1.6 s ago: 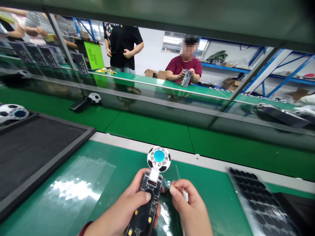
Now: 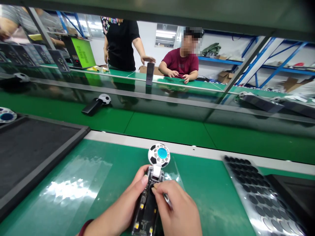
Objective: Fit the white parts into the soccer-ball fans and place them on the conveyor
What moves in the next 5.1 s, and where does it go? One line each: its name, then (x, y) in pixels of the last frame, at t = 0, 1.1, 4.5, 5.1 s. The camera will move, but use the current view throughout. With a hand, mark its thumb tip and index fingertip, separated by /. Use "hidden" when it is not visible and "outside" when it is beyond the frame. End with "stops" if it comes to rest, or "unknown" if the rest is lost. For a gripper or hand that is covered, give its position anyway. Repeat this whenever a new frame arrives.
soccer-ball handheld fan: (152, 190) (156, 189) (200, 122) (200, 122)
soccer-ball handheld fan: (96, 104) (96, 104) (162, 194) (167, 195)
white USB cable plug: (166, 197) (173, 199) (193, 205) (177, 208)
round black pad: hidden hidden (176, 205) (164, 203)
left hand: (148, 173)/(155, 168) (153, 186)/(158, 176) (153, 179)/(161, 180) (153, 187)/(157, 180)
right hand: (157, 191)/(154, 196) (172, 205)/(167, 200) (180, 206)/(175, 205) (175, 206)/(165, 204)

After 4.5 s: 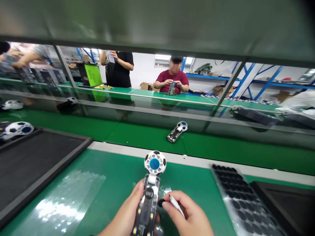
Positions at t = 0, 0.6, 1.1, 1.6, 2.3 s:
white USB cable plug: (175, 203) (163, 207) (161, 209) (164, 207) (169, 205)
round black pad: (161, 203) (152, 203) (152, 202) hidden hidden
left hand: (145, 183)/(152, 185) (144, 189)/(149, 186) (144, 188)/(148, 186) (145, 189)/(149, 185) (152, 197)/(154, 187)
right hand: (164, 204)/(161, 204) (161, 206)/(153, 203) (162, 208)/(154, 203) unknown

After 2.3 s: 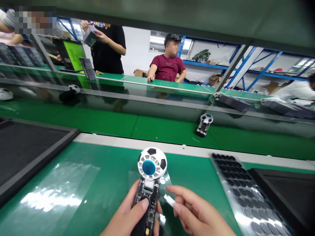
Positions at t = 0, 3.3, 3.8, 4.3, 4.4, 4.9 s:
soccer-ball handheld fan: (148, 191) hidden (185, 118) stops
soccer-ball handheld fan: (70, 93) hidden hidden hidden (148, 179) (164, 178)
white USB cable plug: (170, 201) hidden hidden hidden (155, 215) (170, 197)

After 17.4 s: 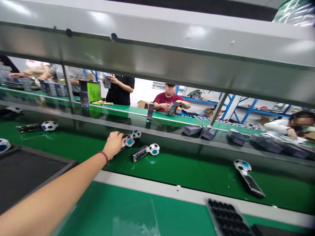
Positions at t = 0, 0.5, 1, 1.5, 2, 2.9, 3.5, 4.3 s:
soccer-ball handheld fan: (146, 152) (153, 163) outside outside outside outside outside outside
left hand: (128, 140)/(127, 137) (154, 166)/(154, 166) outside outside unknown

